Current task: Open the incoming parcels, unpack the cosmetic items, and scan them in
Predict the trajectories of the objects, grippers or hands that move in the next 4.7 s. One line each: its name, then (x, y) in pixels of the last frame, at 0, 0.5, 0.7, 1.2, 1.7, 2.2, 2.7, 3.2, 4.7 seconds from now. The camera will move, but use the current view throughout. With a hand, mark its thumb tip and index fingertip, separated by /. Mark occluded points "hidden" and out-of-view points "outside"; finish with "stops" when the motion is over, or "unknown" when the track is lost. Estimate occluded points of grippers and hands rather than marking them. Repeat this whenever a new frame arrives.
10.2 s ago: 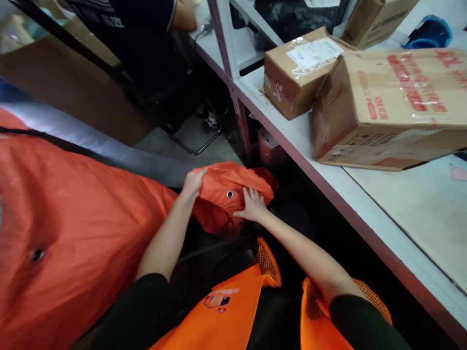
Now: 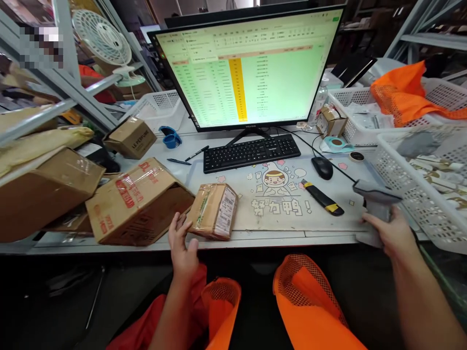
grey barcode scanner: (377, 207) (303, 246) (347, 231) (366, 200) stops
black and yellow utility knife: (323, 198) (323, 198) (323, 198) (323, 198) (319, 196) (316, 193) (257, 234) (301, 196) (247, 225)
left hand: (202, 234)/(194, 222) (223, 231)/(193, 217) (224, 235)/(196, 221) (206, 217)/(197, 207) (239, 219)/(227, 206) (232, 228)/(231, 213) (235, 229)/(230, 212) (226, 230)/(223, 219) (232, 222)/(222, 212)
right hand: (359, 212)/(366, 210) (294, 262)/(284, 240) (335, 234)/(332, 228) (325, 174)/(325, 170) (272, 156)/(274, 153) (315, 203)/(322, 200) (264, 243)/(258, 223) (298, 206)/(298, 193) (257, 230)/(253, 214)

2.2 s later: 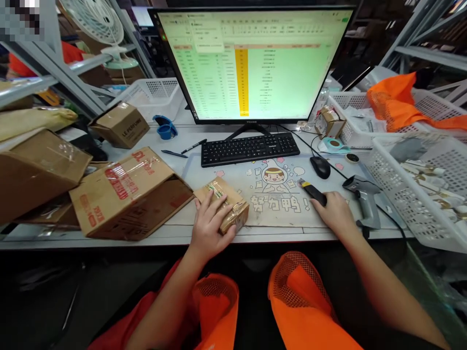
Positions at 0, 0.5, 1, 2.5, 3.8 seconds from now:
small Sbeauty cardboard box: (222, 203) (223, 207) (222, 207) (217, 203) (239, 202)
black and yellow utility knife: (314, 193) (259, 231) (302, 195) (248, 222) (298, 184)
left hand: (232, 224)/(232, 209) (235, 226)/(231, 209) (226, 226)/(223, 215) (232, 219)/(223, 208) (238, 220)/(234, 212)
right hand: (313, 202)/(319, 200) (265, 240)/(259, 220) (298, 204)/(298, 192) (257, 227)/(253, 211) (294, 190)/(298, 184)

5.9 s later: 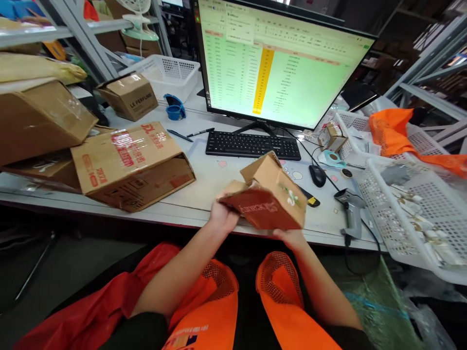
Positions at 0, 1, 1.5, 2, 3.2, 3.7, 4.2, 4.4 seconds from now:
round white cosmetic jar: hidden (260, 155) (257, 156) (254, 157) (258, 162) (253, 176) (257, 180) (253, 181)
white Sbeauty jar lid: hidden (254, 153) (254, 156) (254, 158) (260, 165) (253, 180) (261, 183) (261, 192)
left hand: (231, 187)/(234, 181) (279, 184)/(279, 173) unknown

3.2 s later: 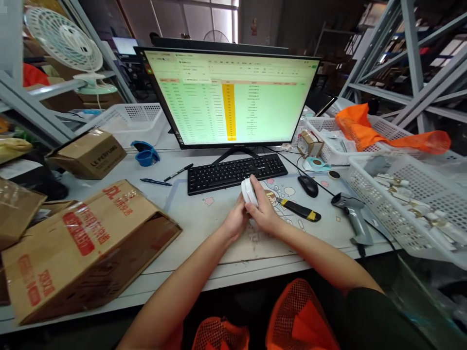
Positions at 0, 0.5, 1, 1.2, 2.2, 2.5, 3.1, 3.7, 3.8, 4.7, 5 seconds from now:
round white cosmetic jar: (248, 193) (246, 211) (252, 213) (248, 213) (249, 213) (251, 221) (254, 212) (252, 213) (253, 214) (251, 213) (248, 213)
white Sbeauty jar lid: (251, 192) (248, 209) (257, 212) (260, 222) (260, 193) stops
pale pink powder puff: hidden hidden hidden hidden (250, 213) (251, 220) (271, 203) (266, 214) (266, 214) (252, 211) (249, 211)
left hand: (247, 192)/(251, 187) (242, 195)/(259, 195) (243, 195)/(260, 198) (243, 195)/(260, 200) (243, 194)/(260, 194) (248, 200)/(266, 201) (241, 195)/(262, 196) (264, 213)/(259, 200) (264, 214)/(257, 199) (239, 195)/(257, 199) (239, 195)/(260, 198)
right hand: (246, 204)/(245, 180) (245, 225)/(240, 203) (247, 233)/(244, 194) (261, 232)/(247, 211) (254, 223)/(248, 224) (256, 229)/(254, 236) (281, 193)/(281, 193) (274, 205)/(271, 204) (272, 205)/(269, 204) (250, 252)/(243, 217) (268, 235)/(259, 219)

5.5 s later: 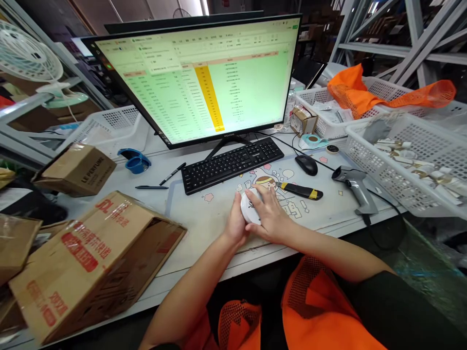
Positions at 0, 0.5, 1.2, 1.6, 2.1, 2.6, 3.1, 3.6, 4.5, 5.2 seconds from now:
round white cosmetic jar: (251, 207) (263, 235) (213, 223) (242, 233) (235, 235) stops
round white cosmetic jar: hidden (271, 206) (256, 204) (274, 198) (271, 234) (276, 245) (279, 269) (281, 254) (297, 260) (305, 240)
white Sbeauty jar lid: (252, 205) (261, 232) (213, 220) (241, 231) (234, 233) stops
left hand: (238, 189)/(259, 188) (280, 253)/(267, 233) (209, 212)/(209, 211) (251, 230)/(242, 216) (253, 228)/(265, 213) (254, 232)/(272, 221) (258, 241)/(289, 238) (264, 232)/(278, 221) (294, 261)/(281, 225) (320, 259)/(290, 217)
right hand: (245, 228)/(245, 190) (264, 213)/(241, 224) (253, 217)/(249, 193) (272, 208)/(270, 183) (266, 251)/(265, 224) (286, 246)/(278, 207) (319, 248)/(289, 222) (283, 281)/(272, 249) (313, 289)/(300, 243) (327, 247)/(300, 215)

